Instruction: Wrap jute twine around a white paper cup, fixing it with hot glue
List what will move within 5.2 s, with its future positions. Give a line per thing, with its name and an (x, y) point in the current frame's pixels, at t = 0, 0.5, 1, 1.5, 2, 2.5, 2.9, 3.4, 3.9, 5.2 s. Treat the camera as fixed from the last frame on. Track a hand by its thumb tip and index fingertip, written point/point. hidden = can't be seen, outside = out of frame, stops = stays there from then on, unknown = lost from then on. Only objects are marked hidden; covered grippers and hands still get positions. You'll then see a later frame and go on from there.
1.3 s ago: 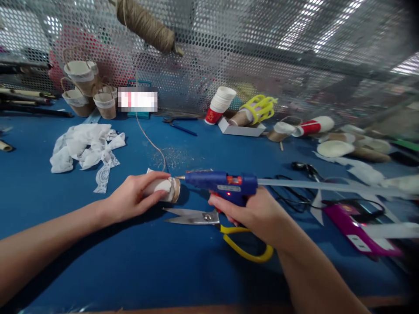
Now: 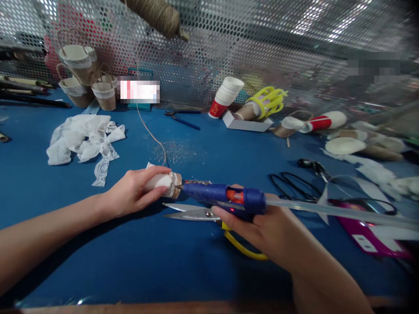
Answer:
blue hot glue gun: (229, 197) (229, 198) (229, 199) (228, 195) (228, 195) (230, 199) (231, 201) (230, 196) (230, 203) (227, 187)
left hand: (164, 188)/(169, 172) (164, 187)/(170, 172) (163, 189)/(169, 173) (164, 191)/(170, 175) (164, 193)/(170, 175) (164, 192)/(170, 175) (164, 192)/(170, 175) (164, 192)/(171, 175) (164, 192)/(170, 174) (165, 198)/(174, 180)

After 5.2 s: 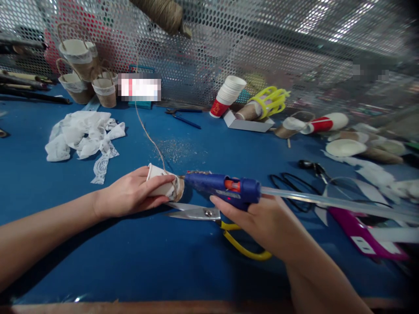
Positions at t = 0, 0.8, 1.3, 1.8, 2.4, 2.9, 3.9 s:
blue hot glue gun: (227, 187) (233, 197) (231, 203) (229, 195) (226, 186) (231, 189) hidden
right hand: (228, 198)/(220, 210) (222, 203)/(222, 214) (225, 210)/(217, 211) unknown

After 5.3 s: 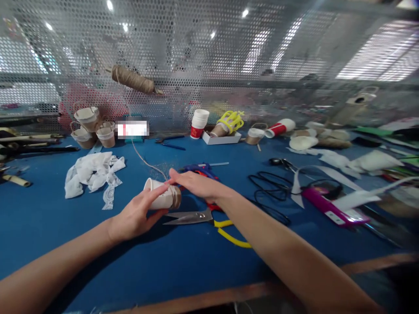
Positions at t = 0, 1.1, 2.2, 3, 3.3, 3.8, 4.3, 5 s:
white paper cup partly wrapped in twine: (162, 194) (165, 204) (167, 206) (165, 206) (161, 195) (163, 195) (162, 200) (162, 202)
strand of jute twine: (157, 169) (180, 162) (174, 168) (168, 171) (153, 174) stops
left hand: (163, 208)/(168, 185) (169, 211)/(167, 182) (165, 220)/(169, 192) (165, 219)/(167, 192) (162, 208)/(161, 183) (163, 195)/(163, 176) (163, 193)/(166, 187) (166, 196)/(167, 188)
right hand: (170, 173)/(171, 186) (177, 172)/(179, 177) (172, 182)/(173, 185) (168, 186)/(169, 191) (179, 169)/(182, 184) (175, 190)/(181, 197) (174, 203)/(176, 203) (175, 202)/(178, 204)

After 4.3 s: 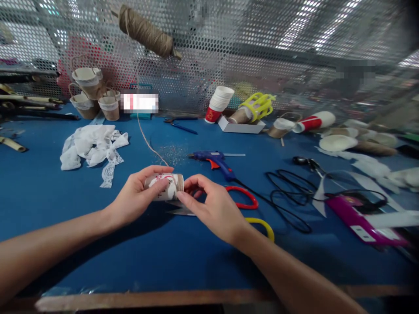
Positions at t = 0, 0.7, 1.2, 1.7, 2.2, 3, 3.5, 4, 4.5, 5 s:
white paper cup partly wrapped in twine: (166, 187) (166, 189) (166, 190) (166, 191) (163, 188) (159, 181) stops
blue hot glue gun: (213, 158) (213, 158) (213, 158) (213, 158) (213, 158) (230, 139) (216, 183) (213, 185) (213, 186) (214, 190)
strand of jute twine: (157, 154) (157, 154) (157, 154) (157, 154) (157, 154) (143, 151) stops
left hand: (168, 180)/(172, 172) (171, 183)/(173, 174) (171, 181)/(172, 174) (172, 185)/(175, 176) (168, 177)/(170, 179) (163, 170)/(164, 173) stops
right hand: (180, 192)/(182, 192) (181, 191)/(184, 194) (182, 194)/(183, 195) (181, 192)/(186, 197) (193, 177)/(194, 184) (220, 160)/(222, 154) (204, 196)/(219, 210) (204, 195)/(209, 205) (218, 199)/(199, 200) (215, 199)/(203, 203)

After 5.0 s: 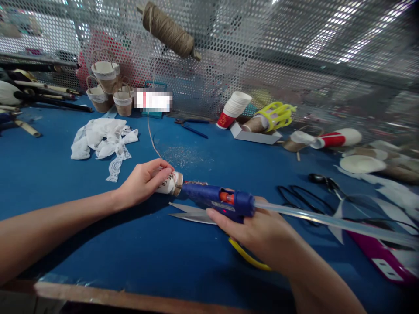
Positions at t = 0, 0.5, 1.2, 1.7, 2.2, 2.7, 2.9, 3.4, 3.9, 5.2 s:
blue hot glue gun: (223, 198) (223, 188) (226, 187) (227, 189) (225, 187) (229, 194) (229, 195) (230, 195) (230, 197) (226, 200)
strand of jute twine: (156, 149) (157, 151) (160, 155) stops
left hand: (170, 170)/(172, 174) (170, 174)/(172, 176) (170, 182)/(175, 180) (170, 184)/(176, 181) (171, 184)/(176, 183) (170, 180)/(174, 178) (171, 180)/(175, 178) (173, 178)/(176, 178) stops
right hand: (224, 209)/(209, 210) (210, 199)/(219, 213) (214, 201)/(223, 220) (213, 203)/(230, 224) (212, 199)/(230, 221) (236, 210)/(212, 208) (235, 210)/(213, 208) (232, 210)/(215, 208) (232, 209)/(215, 206) (230, 215)/(211, 212)

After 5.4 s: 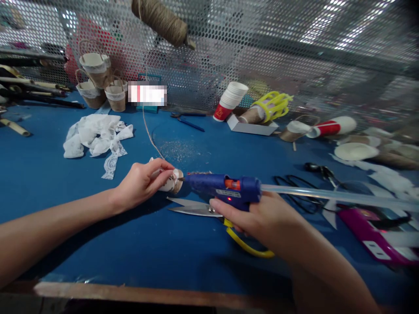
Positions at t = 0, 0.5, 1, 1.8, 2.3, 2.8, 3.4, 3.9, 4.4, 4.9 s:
white paper cup partly wrapped in twine: (166, 178) (167, 179) (166, 176) (171, 189) (170, 190) (173, 197) (175, 201) (174, 201) (171, 198) (163, 178)
blue hot glue gun: (227, 187) (225, 180) (239, 146) (224, 156) stops
strand of jute twine: (156, 148) (159, 151) (156, 146) (161, 148) (209, 141) (199, 147) (196, 155) (190, 157) (186, 155) (167, 146)
left hand: (169, 172)/(172, 171) (169, 178)/(173, 174) (167, 176)/(171, 172) (172, 197)/(178, 194) (173, 176)/(175, 175) (174, 190)/(179, 186) (172, 200)/(182, 201) (170, 205)/(183, 205) (168, 194)/(178, 190) (166, 157)/(168, 159)
right hand: (224, 203)/(210, 201) (209, 193)/(228, 212) (225, 156)/(230, 160) (168, 161)/(164, 170) (198, 152)/(200, 162) (190, 157)/(195, 168) (190, 167)/(191, 175) (185, 175)/(189, 184) (182, 176)/(186, 185) (187, 165)/(186, 175)

